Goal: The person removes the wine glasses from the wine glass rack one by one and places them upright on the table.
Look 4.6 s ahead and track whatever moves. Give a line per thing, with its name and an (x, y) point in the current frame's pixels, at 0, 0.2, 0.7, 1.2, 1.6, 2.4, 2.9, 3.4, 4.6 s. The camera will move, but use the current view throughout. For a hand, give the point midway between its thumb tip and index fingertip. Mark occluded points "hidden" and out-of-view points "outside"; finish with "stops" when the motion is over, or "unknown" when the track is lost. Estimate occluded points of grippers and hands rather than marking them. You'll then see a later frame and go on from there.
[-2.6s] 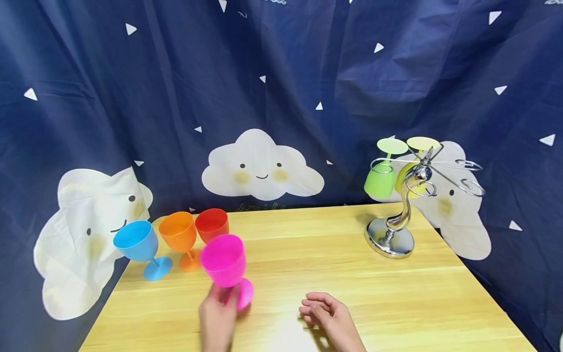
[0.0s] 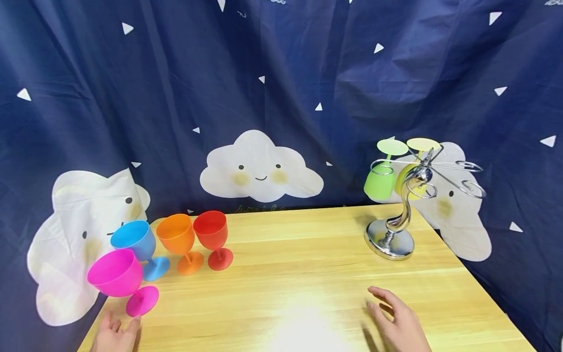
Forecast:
left hand: (118, 318) (133, 324) (233, 309) (262, 304) (264, 307) (269, 307) (272, 306) unknown
right hand: (367, 296) (369, 290) (365, 261) (366, 202) (382, 155) (387, 153) (386, 150) (394, 149) (396, 143)

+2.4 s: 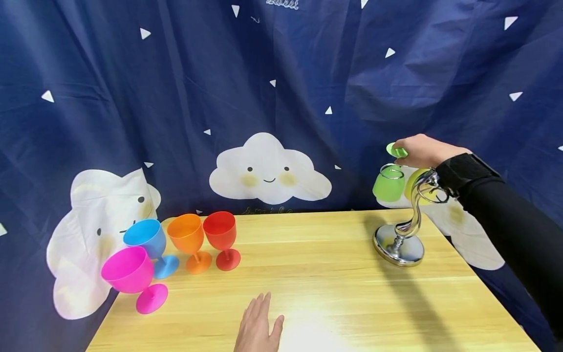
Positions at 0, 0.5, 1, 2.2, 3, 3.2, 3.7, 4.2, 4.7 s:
green plastic wine glass: (391, 179) (394, 182) (395, 182) (390, 181) (395, 182) (393, 184) (358, 176) (335, 174) (321, 200)
right hand: (397, 157) (396, 154) (405, 154) (407, 147) (422, 150) (418, 150) (395, 148) (381, 157) (355, 214)

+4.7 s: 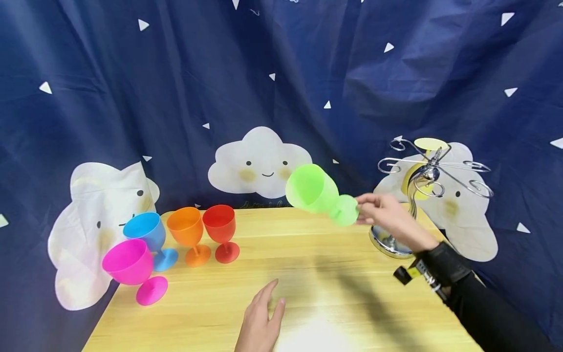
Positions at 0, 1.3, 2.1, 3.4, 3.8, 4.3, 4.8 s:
green plastic wine glass: (319, 194) (296, 262) (239, 250) (179, 266) stops
left hand: (282, 291) (300, 282) (243, 269) (186, 283) (183, 280) (178, 282) (203, 296)
right hand: (353, 207) (306, 294) (327, 283) (373, 286) (371, 285) (375, 285) (383, 274)

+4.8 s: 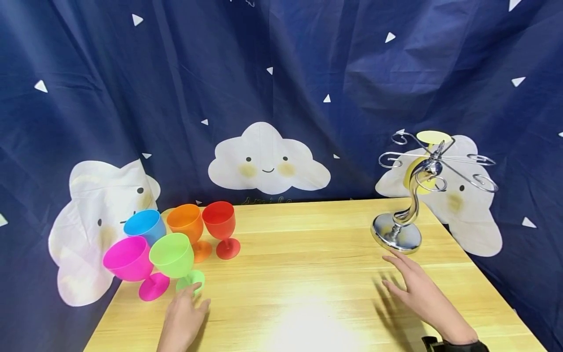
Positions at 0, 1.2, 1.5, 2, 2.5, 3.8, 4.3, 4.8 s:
yellow plastic wine glass: (421, 171) (421, 171) (421, 171) (422, 172) (419, 172) (440, 175) (414, 159) (398, 156)
left hand: (202, 292) (266, 297) (265, 298) (269, 301) unknown
right hand: (383, 270) (460, 144) (458, 127) (443, 138) (441, 141) (448, 138) (434, 123) (417, 120)

